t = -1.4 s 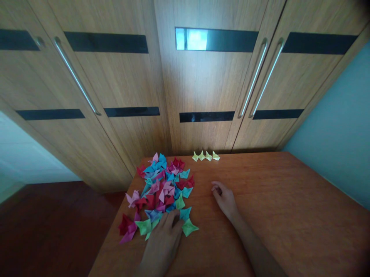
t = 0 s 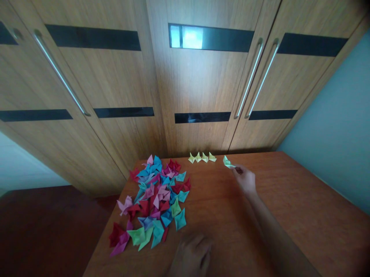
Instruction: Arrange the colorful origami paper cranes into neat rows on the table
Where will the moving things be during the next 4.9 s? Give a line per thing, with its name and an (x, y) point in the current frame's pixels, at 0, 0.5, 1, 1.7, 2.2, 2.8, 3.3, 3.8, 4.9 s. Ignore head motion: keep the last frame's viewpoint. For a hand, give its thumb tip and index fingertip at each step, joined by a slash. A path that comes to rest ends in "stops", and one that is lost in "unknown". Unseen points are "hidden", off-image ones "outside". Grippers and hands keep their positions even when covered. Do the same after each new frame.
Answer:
green paper crane: (227, 162) (220, 157) stops
green paper crane: (137, 236) (137, 236) (137, 236) (137, 236) (137, 236) (154, 226) (197, 196) (197, 202) (228, 158)
left hand: (204, 252)/(215, 248) (205, 252)/(214, 250) (206, 252)/(213, 253) (190, 247)/(200, 241) (137, 248)/(137, 242) (145, 241)/(147, 232) (188, 199)/(194, 196) (189, 204)/(195, 201) (193, 212)/(202, 206)
right hand: (233, 168)/(232, 168) (222, 161)/(224, 161) (221, 161)/(223, 162) (219, 182)/(218, 183) (219, 184)/(218, 185) (218, 183)/(217, 184) (206, 199)/(203, 195) (203, 201)/(202, 205) (230, 162)/(232, 163)

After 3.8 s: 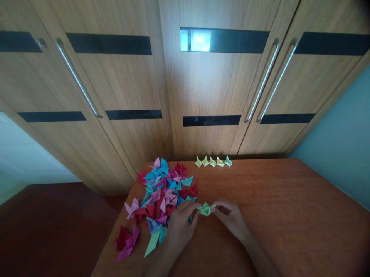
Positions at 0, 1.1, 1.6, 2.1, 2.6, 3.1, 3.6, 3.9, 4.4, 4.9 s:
green paper crane: (205, 209) (237, 163) stops
green paper crane: (182, 214) (182, 214) (182, 214) (182, 214) (182, 214) (182, 214) (183, 214) (185, 213) (187, 209) (206, 203)
left hand: (197, 212)/(203, 208) (201, 221)/(210, 214) (203, 224)/(213, 218) (203, 226)/(214, 219) (200, 219)/(209, 213) (178, 212)/(185, 208) (179, 222)/(182, 219) (179, 221)/(182, 219) (177, 216)/(184, 211) (197, 207)/(204, 204)
right hand: (211, 209)/(210, 213) (239, 167)/(242, 169) (238, 167)/(241, 168) (237, 166)/(241, 168) (234, 183)/(234, 182) (228, 194)/(225, 195) (228, 194)/(225, 195) (228, 194)/(225, 194) (228, 194)/(224, 194) (218, 203)/(215, 198)

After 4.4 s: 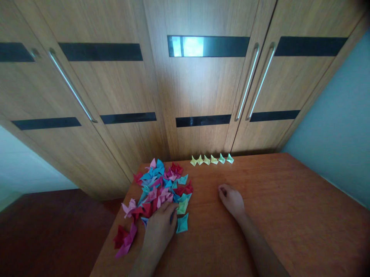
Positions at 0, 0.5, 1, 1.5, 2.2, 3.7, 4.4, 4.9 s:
green paper crane: (183, 206) (199, 199) (202, 201) (222, 178) (241, 164) (237, 158) stops
left hand: (173, 212)/(179, 208) (190, 203)/(197, 200) (193, 206)/(201, 201) (196, 213)/(204, 206) (205, 230)/(214, 226) (200, 225)/(209, 221) (173, 220)/(176, 203) (134, 240)/(137, 227)
right hand: (221, 190)/(218, 190) (210, 198)/(208, 194) (207, 202)/(205, 201) (228, 184)/(228, 184) (244, 168)/(246, 170) (240, 171)/(241, 172) (234, 184)/(234, 185) (233, 184)/(233, 185)

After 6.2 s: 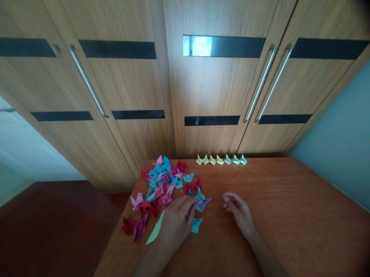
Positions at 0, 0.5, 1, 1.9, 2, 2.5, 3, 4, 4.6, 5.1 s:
lavender paper crane: (202, 204) (211, 209) (245, 171) (252, 161) stops
left hand: (193, 207)/(197, 204) (202, 210)/(209, 207) (197, 209)/(204, 204) (200, 218)/(210, 212) (200, 218)/(210, 212) (200, 218)/(210, 213) (201, 218)/(211, 213) (169, 240)/(171, 223) (167, 226)/(177, 218) (186, 241)/(194, 230)
right hand: (226, 198)/(224, 197) (215, 209)/(213, 209) (249, 178)/(249, 179) (253, 165)/(257, 167) (253, 165)/(257, 167) (253, 165)/(257, 167) (252, 165)/(257, 165) (228, 188)/(225, 186) (205, 200)/(203, 199) (207, 200)/(203, 199)

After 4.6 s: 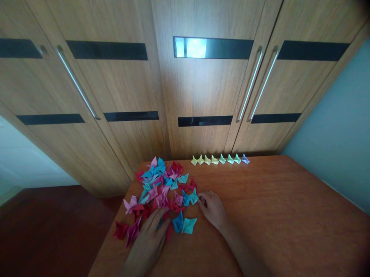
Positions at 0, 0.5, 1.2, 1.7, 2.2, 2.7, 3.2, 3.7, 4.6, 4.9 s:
turquoise paper crane: (194, 198) (194, 198) (194, 198) (194, 198) (194, 198) (194, 198) (194, 198) (196, 200) (202, 195) (234, 172)
turquoise paper crane: (188, 225) (188, 225) (187, 216) (191, 221) (195, 219) (194, 217) (193, 213) (200, 215) (196, 202) (196, 202)
left hand: (161, 229)/(171, 220) (180, 243)/(187, 232) (177, 227)/(184, 222) (179, 226)/(186, 219) (182, 226)/(190, 220) (186, 227)/(193, 223) (198, 227)/(200, 219) (192, 223)/(198, 223) (185, 207)/(191, 201) (188, 211)/(195, 206)
right hand: (199, 200)/(197, 200) (201, 200)/(198, 199) (202, 200)/(198, 200) (202, 201)/(198, 201) (202, 200)/(198, 200) (202, 201)/(198, 200) (202, 201)/(198, 201) (203, 200)/(199, 199) (210, 195)/(210, 197) (239, 178)/(239, 180)

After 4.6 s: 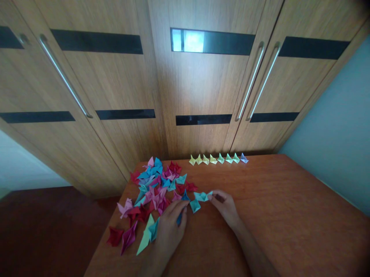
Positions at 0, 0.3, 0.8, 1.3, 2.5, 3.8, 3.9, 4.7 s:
turquoise paper crane: (202, 197) (234, 172) (244, 164) stops
turquoise paper crane: (195, 205) (195, 205) (195, 205) (195, 205) (195, 205) (196, 207) (197, 208) (240, 167)
left hand: (184, 210)/(190, 203) (187, 214)/(194, 209) (188, 218)/(197, 212) (188, 219)/(198, 214) (190, 214)/(193, 208) (185, 209)/(192, 207) (186, 211)/(193, 208) (187, 213)/(194, 207)
right hand: (210, 197)/(209, 198) (239, 179)/(238, 180) (247, 169)/(249, 170) (245, 167)/(249, 168) (227, 183)/(228, 185) (204, 209)/(202, 206) (203, 210)/(201, 208) (243, 172)/(245, 172)

